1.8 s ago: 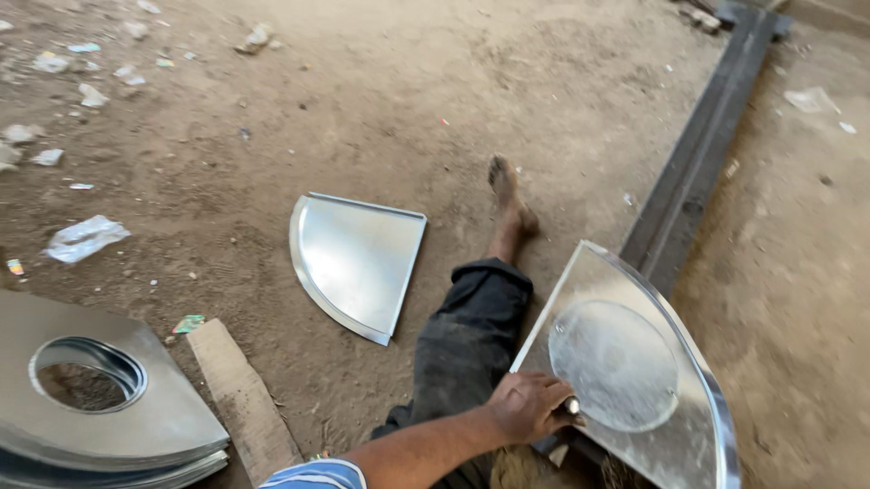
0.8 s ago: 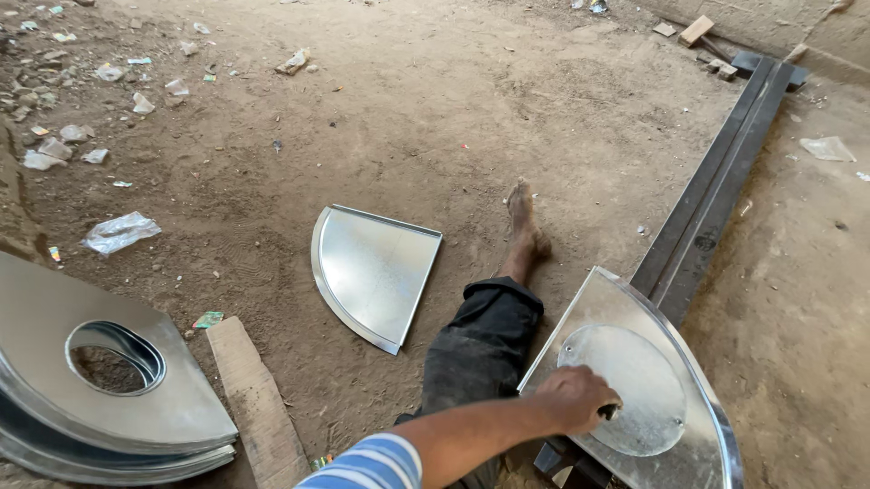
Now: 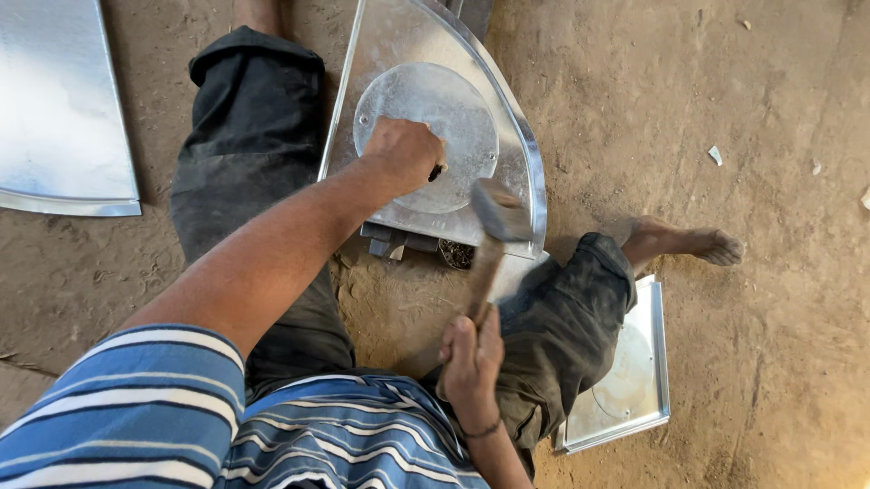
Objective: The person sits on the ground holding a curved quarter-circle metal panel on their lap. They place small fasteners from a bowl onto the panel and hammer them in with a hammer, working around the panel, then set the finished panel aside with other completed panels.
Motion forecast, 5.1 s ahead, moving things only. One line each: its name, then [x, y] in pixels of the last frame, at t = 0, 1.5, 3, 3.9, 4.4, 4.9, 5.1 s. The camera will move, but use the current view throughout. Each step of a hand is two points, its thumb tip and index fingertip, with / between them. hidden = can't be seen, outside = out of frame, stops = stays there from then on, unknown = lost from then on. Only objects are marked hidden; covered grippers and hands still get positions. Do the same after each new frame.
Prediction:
quarter-circle metal panel with riveted disc: [432, 133] [418, 150] [428, 133] [425, 138] stops
wooden-handled hammer: [485, 269] [469, 266] [461, 282] outside [704, 398] [542, 307] [684, 352]
short steel punch: [435, 170] [393, 157] [425, 196] [423, 204] [227, 138] [370, 227] hidden
left hand: [418, 163]/[425, 164] [412, 133]/[426, 135] [432, 206]/[431, 191] [409, 209]/[420, 199] [260, 139]/[245, 121] [358, 223]/[374, 206] [379, 222]/[395, 215]
right hand: [464, 311]/[457, 311] [440, 313]/[442, 306] [465, 302]/[455, 321] outside/[698, 465] [599, 422]/[575, 391] [500, 352]/[488, 357] [597, 402]/[549, 392]

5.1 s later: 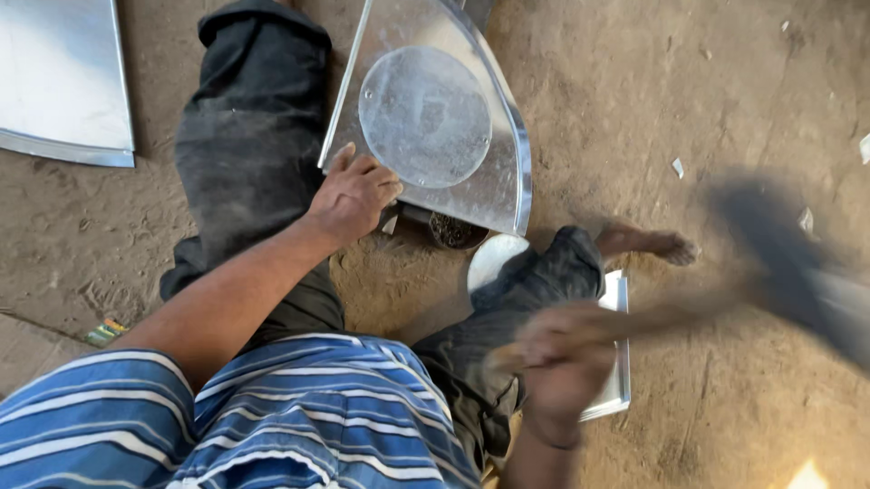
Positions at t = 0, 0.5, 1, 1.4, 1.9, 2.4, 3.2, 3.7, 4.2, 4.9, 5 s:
wooden-handled hammer: [693, 310] [454, 241] [446, 249] [739, 346] [771, 341] [737, 259] [457, 243] [473, 242] [528, 210] [453, 252] [479, 246]
right hand: [609, 359]/[561, 353] [454, 259]/[442, 279] [461, 273]/[457, 288] [767, 397]/[708, 373] [750, 362]/[674, 331] [606, 304]/[569, 301] [455, 263]/[446, 279] [479, 263]/[455, 288] [512, 258]/[492, 283] [460, 266]/[445, 293] [477, 268]/[455, 293]

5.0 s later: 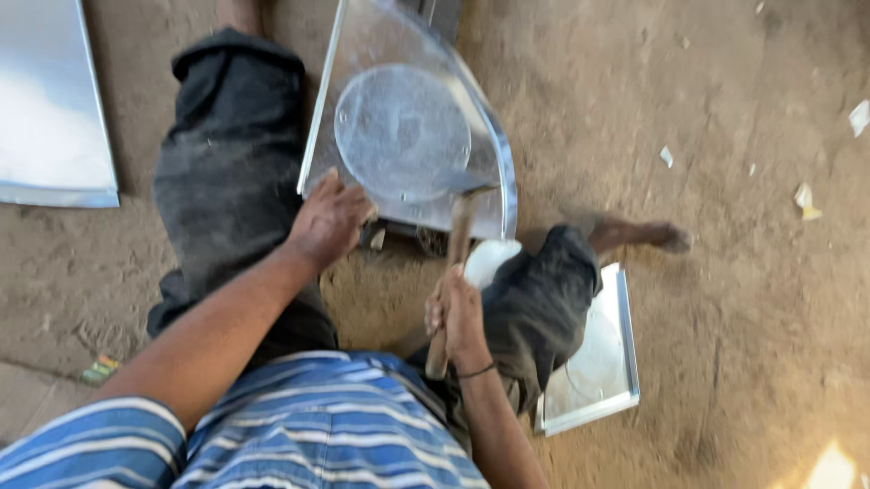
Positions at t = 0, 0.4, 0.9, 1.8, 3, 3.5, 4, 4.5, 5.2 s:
quarter-circle metal panel with riveted disc: [406, 129] [409, 128] [416, 75] [401, 128] [396, 129] [396, 130] [398, 128] stops
wooden-handled hammer: [457, 251] [443, 255] [527, 217] [468, 298] [735, 378] [425, 257] [456, 235] [449, 244] [456, 301]
short steel punch: hidden hidden [385, 154] [394, 152] [405, 134] [386, 159] [386, 160] [386, 161] [378, 152]
left hand: [352, 218]/[371, 207] [356, 208]/[374, 203] [371, 149]/[384, 145] [407, 162]/[408, 157] [431, 136]/[411, 154] [394, 174]/[396, 147] [393, 175]/[395, 148] [396, 171]/[396, 145] [400, 166]/[386, 156]
right hand: [456, 273]/[437, 300] [430, 282]/[430, 300] [491, 210]/[484, 213] [446, 326]/[450, 335] [608, 371]/[572, 327] [436, 266]/[428, 281] [456, 246]/[450, 266] [437, 264]/[432, 274] [448, 311]/[445, 322]

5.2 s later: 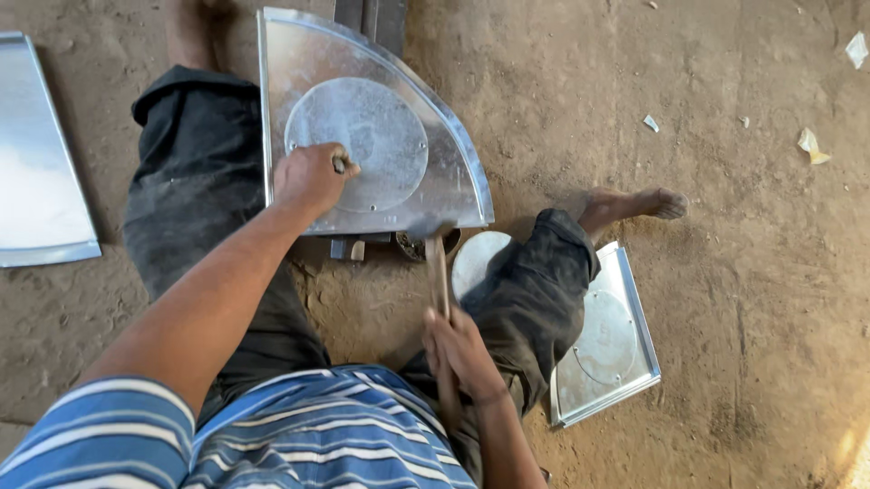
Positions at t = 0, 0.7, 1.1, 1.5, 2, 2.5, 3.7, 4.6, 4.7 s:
quarter-circle metal panel with riveted disc: [362, 140] [398, 161] [393, 161] [375, 161] [364, 205] [356, 118] [356, 129] [377, 108] [376, 110]
wooden-handled hammer: [439, 299] [396, 326] stops
short steel punch: [340, 164] [351, 197] [350, 196] [304, 231] hidden hidden [327, 177] [353, 135] [350, 136]
left hand: [363, 175]/[349, 167] [398, 201]/[370, 196] [389, 197]/[359, 195] [362, 206]/[339, 212] [351, 156]/[328, 161] [284, 133]/[259, 144] [319, 179]/[324, 166] [324, 139]/[355, 124] [322, 140]/[349, 125]
right hand: [429, 310]/[429, 321] [415, 272]/[425, 272] [424, 234]/[419, 228] [438, 256]/[447, 256] [482, 302]/[481, 304] [475, 287]/[472, 288] [384, 263]/[383, 258] [388, 193]/[387, 191] [413, 199]/[414, 199]

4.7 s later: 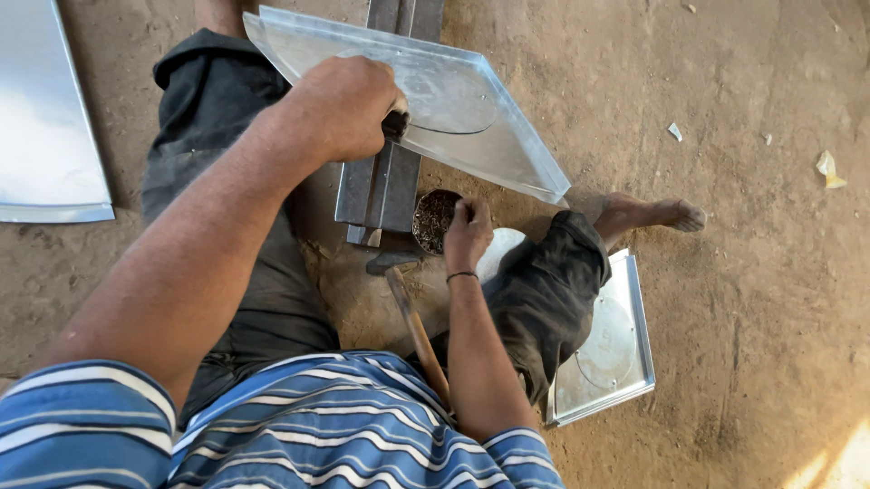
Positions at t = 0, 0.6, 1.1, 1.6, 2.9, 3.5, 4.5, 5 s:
quarter-circle metal panel with riveted disc: [424, 98] [428, 103] [426, 102] [425, 103] [388, 128] stops
wooden-handled hammer: [411, 315] [411, 315] [411, 315] [411, 315] [411, 315] [417, 334] [421, 247] [419, 254]
short steel punch: [394, 124] [393, 141] [398, 142] [398, 138] [356, 211] [358, 210] [360, 211] [335, 220]
left hand: [365, 125]/[394, 111] [372, 143]/[397, 126] [368, 143]/[400, 125] [370, 139]/[402, 123] [342, 204]/[375, 184] [339, 204]/[370, 185] [337, 213]/[370, 188] [330, 220]/[330, 214]
right hand: [446, 193]/[446, 193] [439, 214]/[438, 206] [453, 215]/[455, 210] [410, 209]/[411, 203] [427, 255]/[416, 258] [412, 355]/[409, 326] [416, 272]/[431, 237] [417, 274]/[423, 257]

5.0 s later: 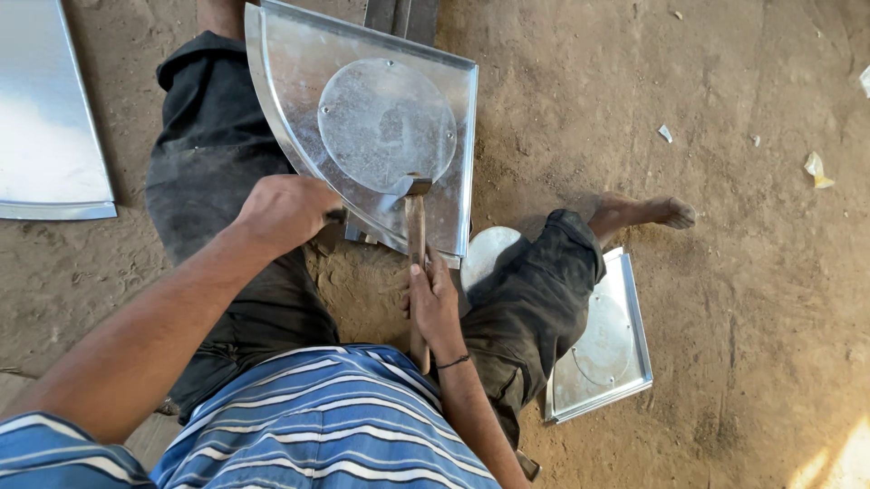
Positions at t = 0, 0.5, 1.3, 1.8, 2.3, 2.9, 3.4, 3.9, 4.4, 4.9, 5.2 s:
wooden-handled hammer: [417, 249] [483, 274] [438, 281] [473, 257] [404, 250] [395, 228] [497, 254] [555, 310] [541, 261] [419, 225] [485, 225]
short steel punch: [334, 215] [397, 164] [383, 155] hidden hidden hidden hidden hidden hidden hidden hidden
left hand: [330, 214]/[330, 209] [405, 185]/[402, 168] [397, 165]/[394, 152] [359, 172]/[312, 180] [359, 172]/[338, 165] [359, 165]/[333, 160] [362, 169]/[340, 165] stops
right hand: [415, 268]/[420, 251] [469, 298]/[465, 301] [438, 309]/[437, 326] [480, 289]/[467, 308] [420, 281]/[420, 298] [430, 274]/[430, 279] [453, 267]/[446, 279] [481, 283]/[454, 290] [486, 260]/[469, 269] [429, 274]/[434, 266] [461, 291]/[446, 288]

